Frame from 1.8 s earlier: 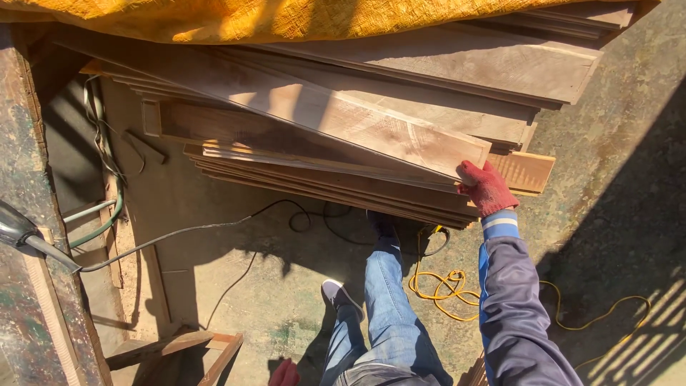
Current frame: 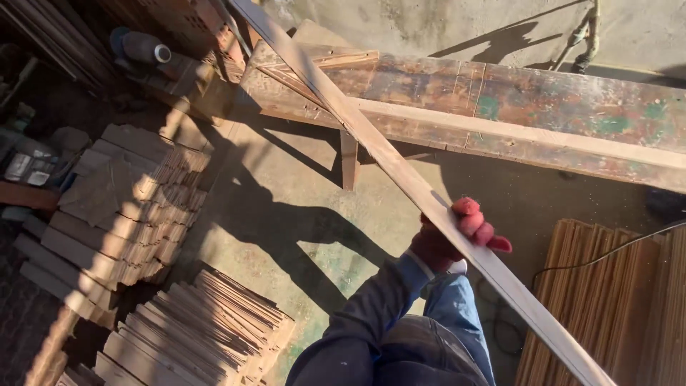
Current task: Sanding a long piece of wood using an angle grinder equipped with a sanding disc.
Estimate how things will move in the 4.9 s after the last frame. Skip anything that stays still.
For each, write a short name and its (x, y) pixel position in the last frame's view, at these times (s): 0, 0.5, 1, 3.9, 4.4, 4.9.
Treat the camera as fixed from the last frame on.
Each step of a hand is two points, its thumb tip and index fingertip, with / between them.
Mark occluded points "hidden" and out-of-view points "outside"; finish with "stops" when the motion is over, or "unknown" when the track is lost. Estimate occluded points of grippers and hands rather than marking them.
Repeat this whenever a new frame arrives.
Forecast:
long pale wooden plank: (439, 214) (498, 130) (483, 119) (479, 104) (492, 117) (483, 101)
left hand: (443, 205)/(475, 205) (508, 119)/(518, 125) (517, 102)/(521, 105) (315, 118)/(314, 128) (330, 120)/(323, 118) (317, 101)/(316, 103)

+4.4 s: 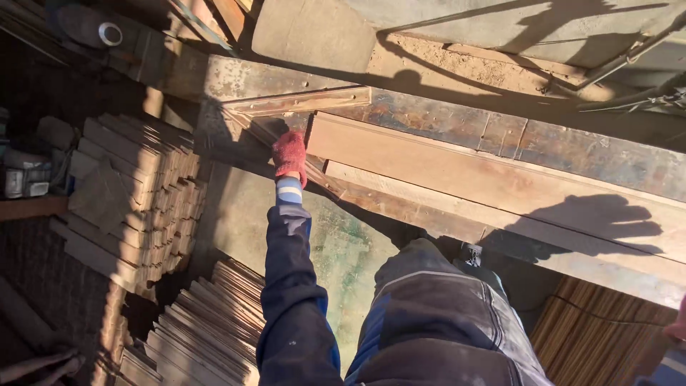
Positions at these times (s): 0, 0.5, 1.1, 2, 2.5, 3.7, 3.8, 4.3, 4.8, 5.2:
long pale wooden plank: (512, 188) (506, 174) (487, 206) stops
left hand: (307, 148)/(298, 141) (288, 129)/(286, 129) (354, 179)/(339, 165) outside/(683, 283) (436, 284)/(462, 284) (431, 345)/(479, 376) (424, 345)/(469, 371) (413, 283)/(454, 316) (373, 317)/(434, 322) (398, 279)/(438, 299)

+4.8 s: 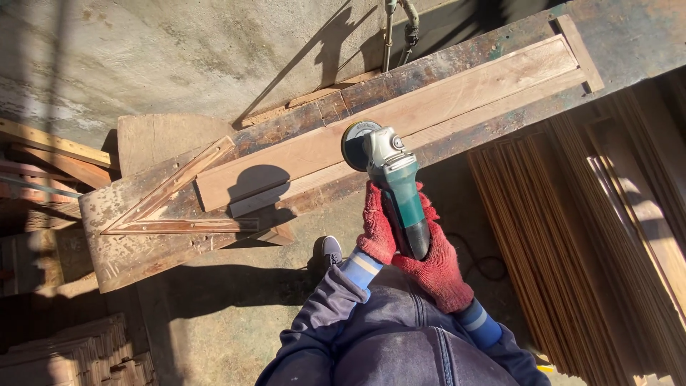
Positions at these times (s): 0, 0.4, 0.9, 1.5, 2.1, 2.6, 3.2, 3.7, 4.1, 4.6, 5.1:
teal angle grinder with sanding disc: (399, 183) (400, 187) (409, 188) (429, 181) (365, 162) (408, 130) (393, 133) (392, 138) (375, 143) (351, 153) (316, 165)
left hand: (373, 190)/(418, 181) (379, 186)/(415, 188) (385, 190)/(427, 189) (460, 206)/(446, 194) (397, 175)/(385, 173) (438, 152)/(420, 146) (422, 154)/(407, 148) (417, 163)/(405, 154) (402, 165)/(389, 157) (378, 173)/(366, 166) (344, 185)/(336, 177)
right hand: (384, 258)/(411, 228) (394, 261)/(415, 231) (404, 261)/(429, 224) (422, 253)/(436, 222) (372, 222)/(386, 201) (408, 185)/(419, 167) (394, 185)/(408, 166) (389, 192)/(406, 174) (380, 198)/(391, 175) (360, 208)/(368, 182) (329, 220)/(335, 193)

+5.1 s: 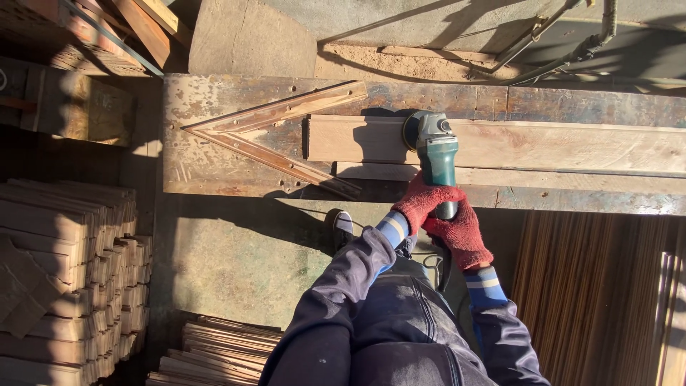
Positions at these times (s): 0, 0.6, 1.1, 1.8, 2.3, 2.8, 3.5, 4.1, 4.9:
teal angle grinder with sanding disc: (438, 157) (398, 158) (375, 156) (345, 151) (350, 151) (372, 146) (431, 142) (504, 151) (480, 152)
left hand: (466, 195)/(449, 178) (426, 193)/(411, 177) (403, 188)/(392, 175) (375, 178)/(364, 169) (382, 177)/(369, 166) (401, 174)/(390, 165) (457, 178)/(442, 164) (526, 193)/(504, 174) (508, 193)/(485, 174)
right hand: (427, 222)/(443, 195) (391, 221)/(408, 194) (364, 221)/(385, 190) (341, 219)/(363, 181) (348, 218)/(371, 179) (367, 212)/(389, 177) (413, 207)/(437, 178) (476, 213)/(499, 188) (459, 214)/(478, 192)

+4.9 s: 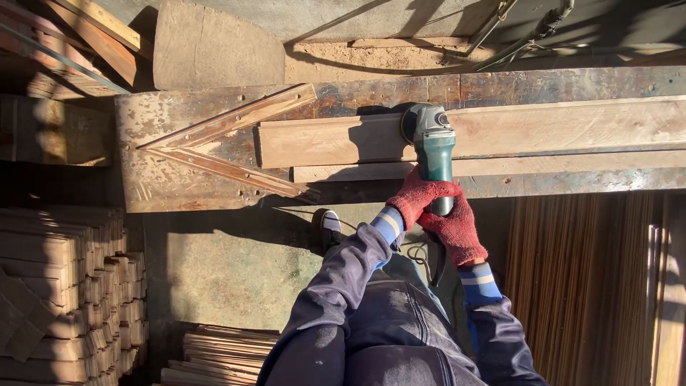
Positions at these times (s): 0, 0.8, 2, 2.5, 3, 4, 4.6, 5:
teal angle grinder with sanding disc: (436, 150) (357, 163) (301, 158) (292, 175) (308, 162) (307, 164) (320, 165) (316, 161)
left hand: (465, 189)/(445, 171) (384, 195)/(374, 179) (333, 183)/(325, 172) (329, 193)/(322, 184) (338, 186)/(331, 174) (340, 188)/(333, 179) (348, 192)/(343, 181) (345, 188)/(340, 178)
right hand: (422, 215)/(440, 190) (347, 228)/(368, 193) (301, 228)/(319, 190) (300, 241)/(315, 201) (304, 230)/(320, 191) (301, 231)/(324, 193) (310, 232)/(336, 194) (311, 228)/(334, 192)

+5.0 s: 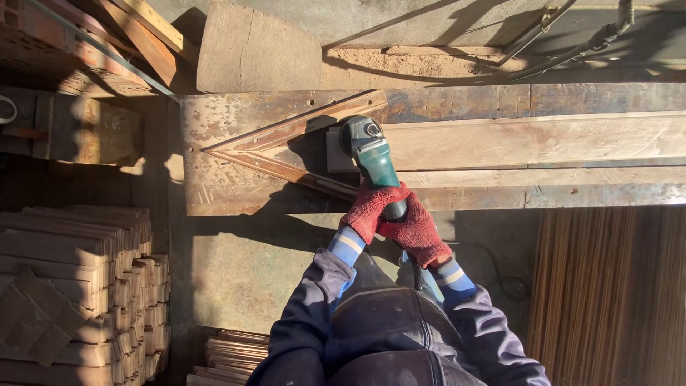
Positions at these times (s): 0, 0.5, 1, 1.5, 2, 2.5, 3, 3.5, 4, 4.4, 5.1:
teal angle grinder with sanding disc: (375, 160) (500, 156) (507, 157) (407, 164) (367, 171) (493, 172) (440, 180) (357, 183) (406, 178) (482, 176) (427, 177)
left hand: (405, 187)/(394, 178) (521, 194)/(499, 176) (532, 200)/(508, 179) (432, 203)/(418, 185) (397, 202)/(385, 189) (510, 215)/(489, 196) (472, 217)/(452, 201) (391, 214)/(378, 200) (435, 210)/(417, 197) (506, 217)/(486, 198) (462, 210)/(442, 197)
right hand: (373, 227)/(393, 192) (477, 216)/(499, 189) (486, 221)/(506, 196) (385, 231)/(409, 204) (365, 237)/(388, 204) (461, 236)/(484, 212) (426, 244)/(448, 216) (354, 252)/(376, 213) (399, 245)/(421, 208) (457, 242)/(480, 215) (422, 243)/(443, 210)

